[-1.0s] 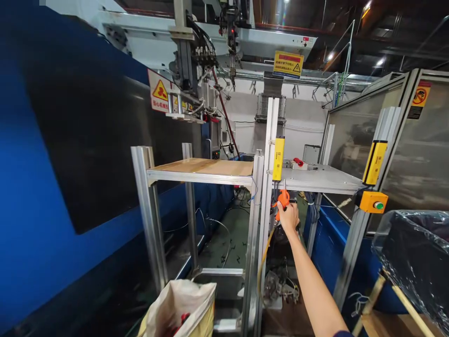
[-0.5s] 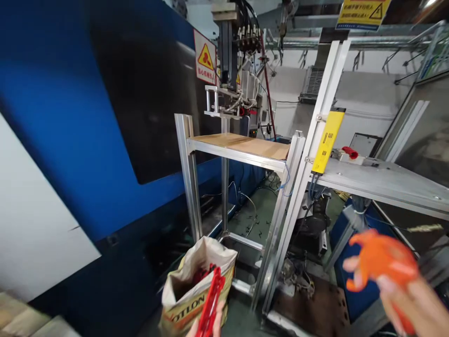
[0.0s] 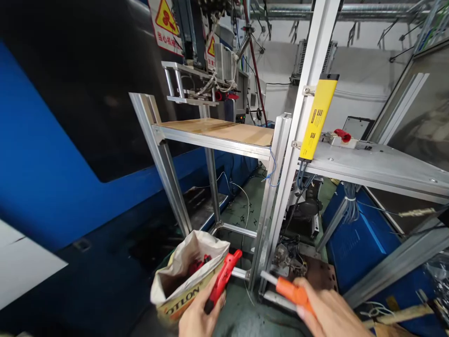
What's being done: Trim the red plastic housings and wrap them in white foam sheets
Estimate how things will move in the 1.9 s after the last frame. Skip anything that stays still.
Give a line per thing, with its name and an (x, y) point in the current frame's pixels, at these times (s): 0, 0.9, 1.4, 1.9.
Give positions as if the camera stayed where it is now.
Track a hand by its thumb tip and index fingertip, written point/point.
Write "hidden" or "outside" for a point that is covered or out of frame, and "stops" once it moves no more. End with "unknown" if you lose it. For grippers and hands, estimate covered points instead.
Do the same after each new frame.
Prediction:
orange air blow gun: (295, 293) (264, 330) (267, 312) (270, 294)
red plastic housing with black grip: (223, 279) (219, 276) (210, 284) hidden
left hand: (224, 295)/(225, 287) (218, 272)/(223, 262) (214, 288)/(217, 265) unknown
right hand: (297, 321)/(289, 304) (283, 333)/(274, 316) unknown

